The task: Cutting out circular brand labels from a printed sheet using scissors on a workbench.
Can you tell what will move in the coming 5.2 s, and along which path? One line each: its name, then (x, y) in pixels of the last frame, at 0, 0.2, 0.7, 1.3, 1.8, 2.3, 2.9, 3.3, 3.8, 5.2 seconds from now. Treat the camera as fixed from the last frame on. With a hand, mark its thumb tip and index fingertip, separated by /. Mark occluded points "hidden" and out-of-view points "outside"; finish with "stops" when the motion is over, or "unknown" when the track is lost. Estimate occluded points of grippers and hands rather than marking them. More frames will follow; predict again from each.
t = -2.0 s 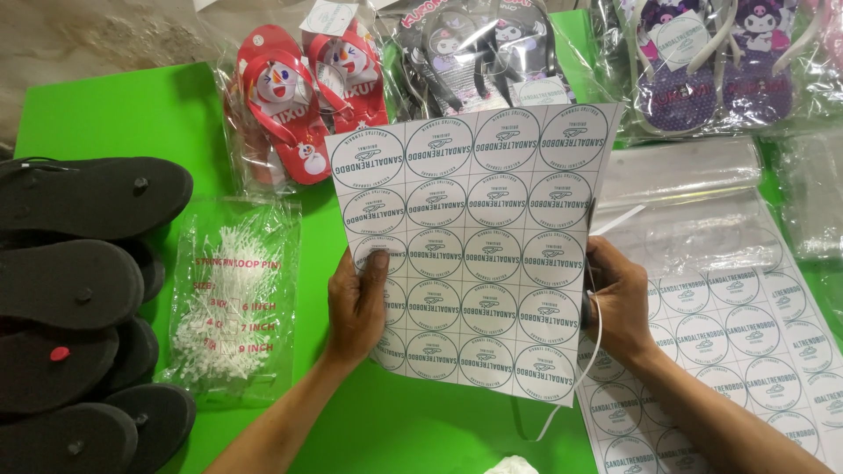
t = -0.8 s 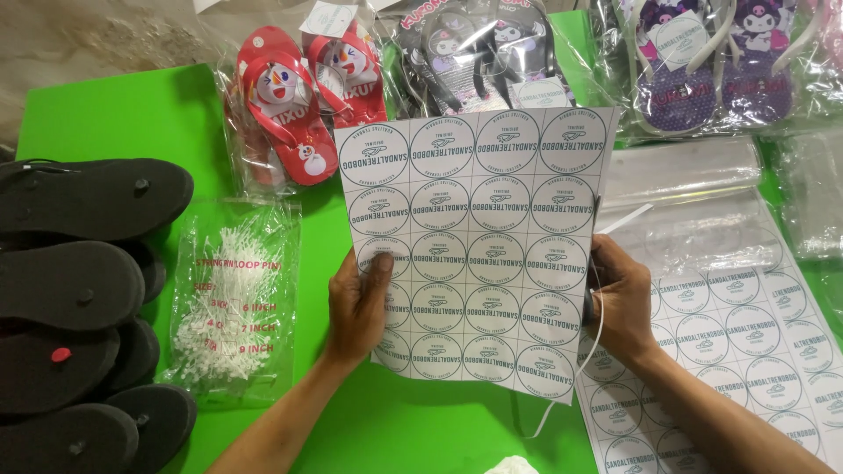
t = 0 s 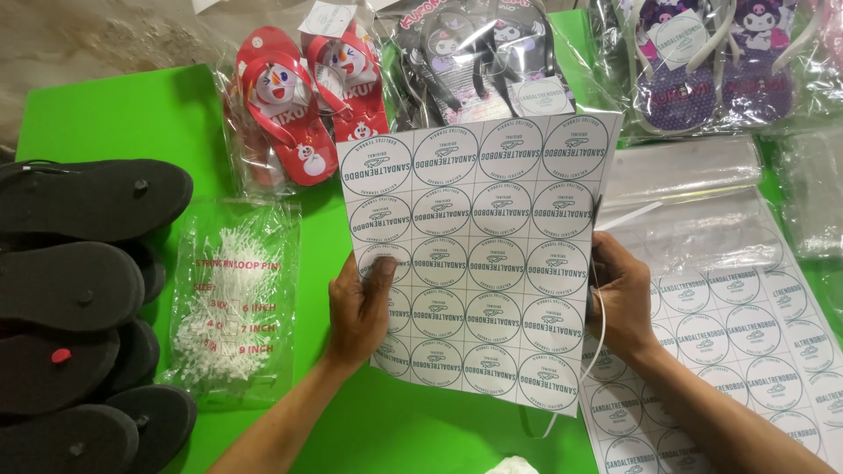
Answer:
black and red scissors: (591, 270) (592, 271) (593, 271) (594, 271) (596, 272) (596, 273) (597, 274) (600, 273) (601, 273) (608, 262)
right hand: (548, 282)/(560, 246) (551, 282)/(560, 248) (553, 283)/(562, 249) (553, 279)/(563, 244) (555, 283)/(563, 245) (558, 279)/(567, 244) (556, 277)/(567, 241) (560, 279)/(569, 244) (558, 277)/(568, 241) (566, 276)/(576, 238)

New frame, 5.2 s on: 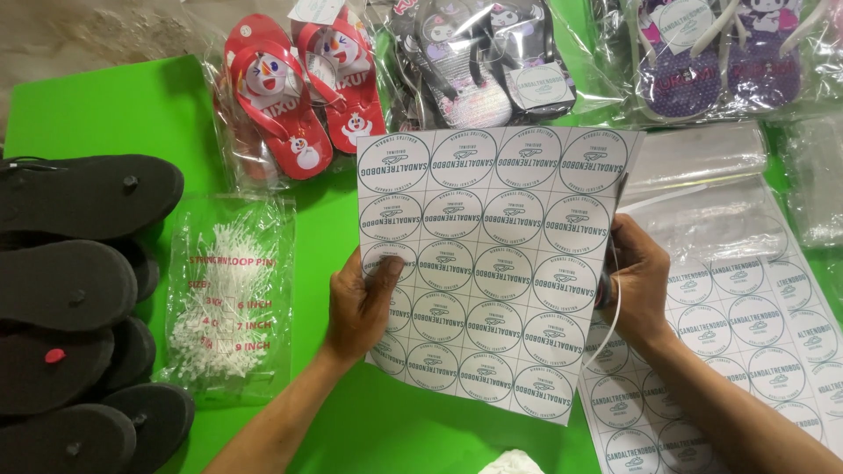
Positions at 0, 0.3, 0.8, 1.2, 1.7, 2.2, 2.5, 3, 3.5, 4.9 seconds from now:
printed sheet of round labels: (483, 269) (483, 266) (485, 273) (486, 269) (490, 277) (488, 274) (494, 284) (490, 278) (493, 285) (471, 245)
black and red scissors: (609, 255) (608, 253) (613, 252) (614, 250) (617, 252) (618, 249) (621, 252) (620, 252) (624, 252) (624, 224)
thin white paper strip: (611, 332) (611, 328) (614, 331) (612, 327) (616, 330) (614, 323) (619, 324) (617, 319) (619, 324) (658, 322)
left hand: (396, 261)/(398, 281) (397, 261)/(398, 279) (400, 263)/(401, 280) (400, 262)/(403, 280) (405, 263)/(405, 283) (405, 263)/(405, 283) (408, 265)/(407, 283) (410, 263)/(409, 281) (410, 266)/(406, 285) (388, 239)/(389, 259)
right hand: (566, 270)/(576, 231) (567, 268)/(579, 231) (575, 272)/(583, 228) (568, 265)/(581, 228) (570, 263)/(584, 224) (569, 261)/(583, 225) (579, 258)/(591, 223) (577, 261)/(590, 221) (579, 252)/(595, 222) (616, 240)/(598, 226)

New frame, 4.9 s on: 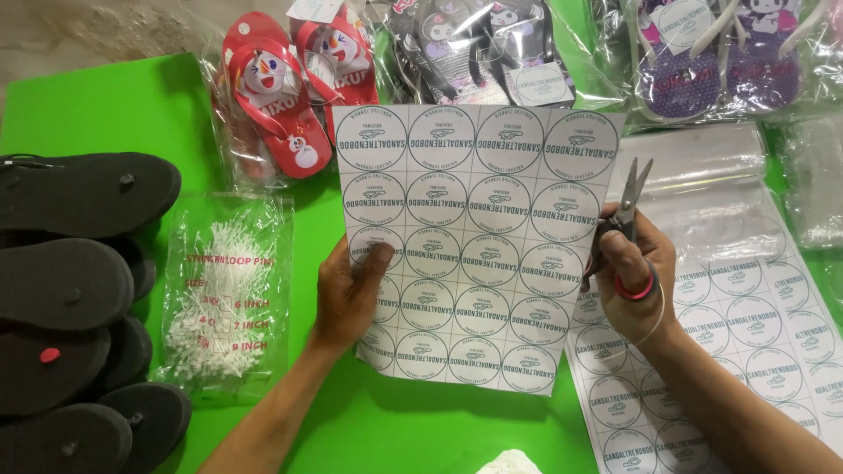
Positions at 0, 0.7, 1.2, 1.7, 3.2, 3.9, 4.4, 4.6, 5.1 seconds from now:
printed sheet of round labels: (470, 245) (508, 231) (375, 149) (354, 152) (379, 161) stops
black and red scissors: (623, 224) (647, 225) (574, 278) (536, 269) (531, 313) stops
thin white paper strip: (657, 323) (659, 331) (608, 359) (523, 363) stops
left hand: (387, 238)/(388, 258) (430, 299)/(408, 313) (356, 245)/(373, 264) (336, 243)/(352, 253) (348, 236)/(363, 243) (347, 236)/(364, 246) (344, 227)/(363, 238) (344, 227)/(364, 237) (353, 237)/(368, 248)
right hand: (616, 241)/(598, 226) (596, 234)/(627, 209) (532, 286)/(548, 262) (556, 272)/(512, 253) (500, 338)/(494, 282) stops

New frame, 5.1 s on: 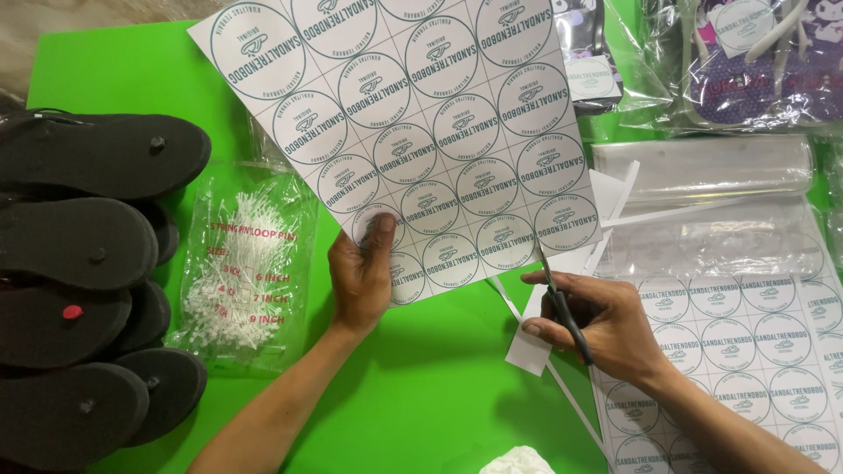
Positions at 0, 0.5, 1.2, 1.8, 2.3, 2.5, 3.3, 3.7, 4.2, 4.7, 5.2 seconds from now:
printed sheet of round labels: (427, 145) (429, 148) (434, 147) (439, 149) (445, 152) (445, 151) (454, 153) stops
left hand: (387, 219)/(401, 231) (391, 211)/(407, 233) (391, 225)/(402, 243) (394, 227)/(408, 242) (398, 237)/(410, 255) (399, 236)/(411, 254) (402, 239)/(413, 260) (404, 232)/(415, 254) (407, 231)/(419, 254) (409, 240)/(418, 260) (406, 245)/(416, 263)
right hand: (529, 328)/(527, 277) (526, 330)/(526, 274) (527, 327)/(529, 276) (529, 326)/(534, 281) (527, 325)/(535, 296) (530, 324)/(540, 300) (531, 323)/(544, 308) (531, 321)/(544, 305) (539, 317)/(543, 290) stops

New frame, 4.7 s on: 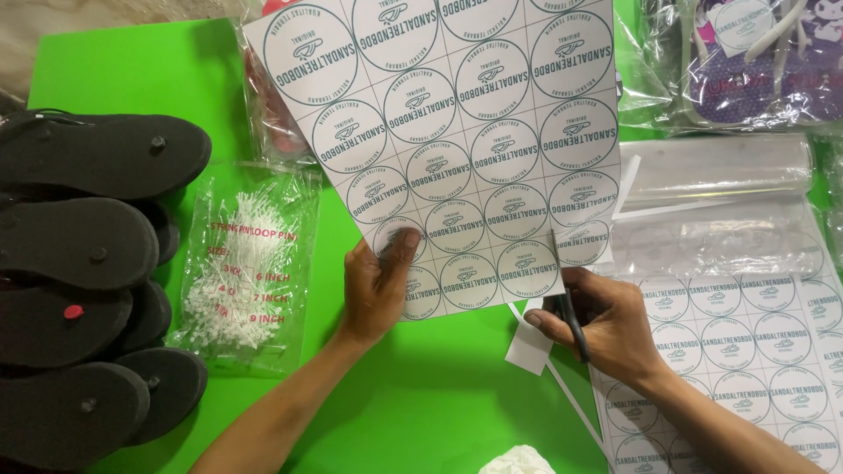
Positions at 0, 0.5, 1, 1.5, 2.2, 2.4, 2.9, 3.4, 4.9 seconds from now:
printed sheet of round labels: (461, 155) (460, 155) (463, 157) (464, 157) (462, 156) (462, 155) (465, 158) (471, 157) (479, 161)
left hand: (409, 240)/(419, 260) (406, 245)/(416, 263) (410, 237)/(420, 259) (411, 241)/(421, 258) (410, 236)/(417, 257) (409, 242)/(416, 261) (414, 239)/(411, 271) (410, 250)/(423, 263) (417, 254)/(422, 277)
right hand: (534, 320)/(541, 291) (542, 317)/(546, 290) (536, 321)/(544, 292) (540, 318)/(546, 291) (527, 323)/(543, 294) (529, 323)/(567, 282) (527, 330)/(563, 269) (540, 319)/(549, 284) (541, 314)/(551, 286)

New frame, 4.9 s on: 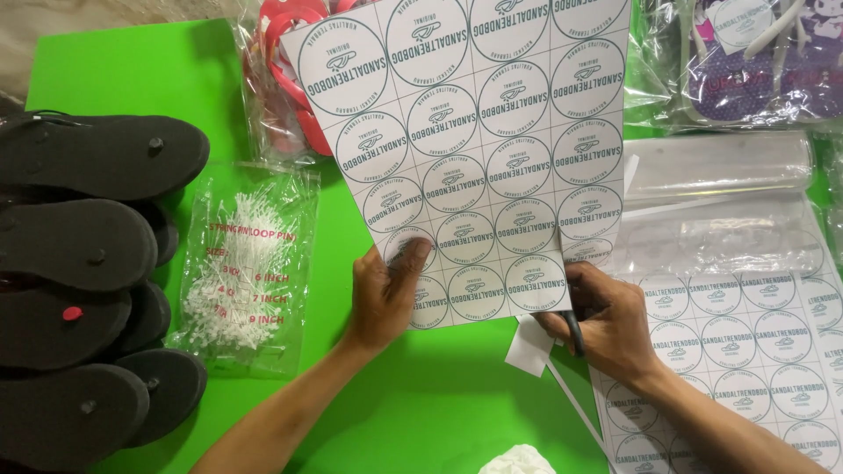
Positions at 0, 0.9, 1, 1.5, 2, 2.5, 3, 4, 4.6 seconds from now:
printed sheet of round labels: (478, 161) (489, 164) (489, 164) (497, 168) (497, 168) (503, 173) (505, 174) (513, 178) (523, 185)
black and red scissors: (572, 309) (575, 309) (575, 309) (578, 303) (578, 303) (581, 300) (581, 299) stops
left hand: (417, 255)/(422, 277) (422, 255)/(427, 280) (425, 255)/(427, 281) (426, 258)/(426, 283) (425, 261)/(429, 283) (428, 268)/(430, 288) (430, 267)/(430, 290) (436, 267)/(432, 290) (445, 264)/(439, 288)

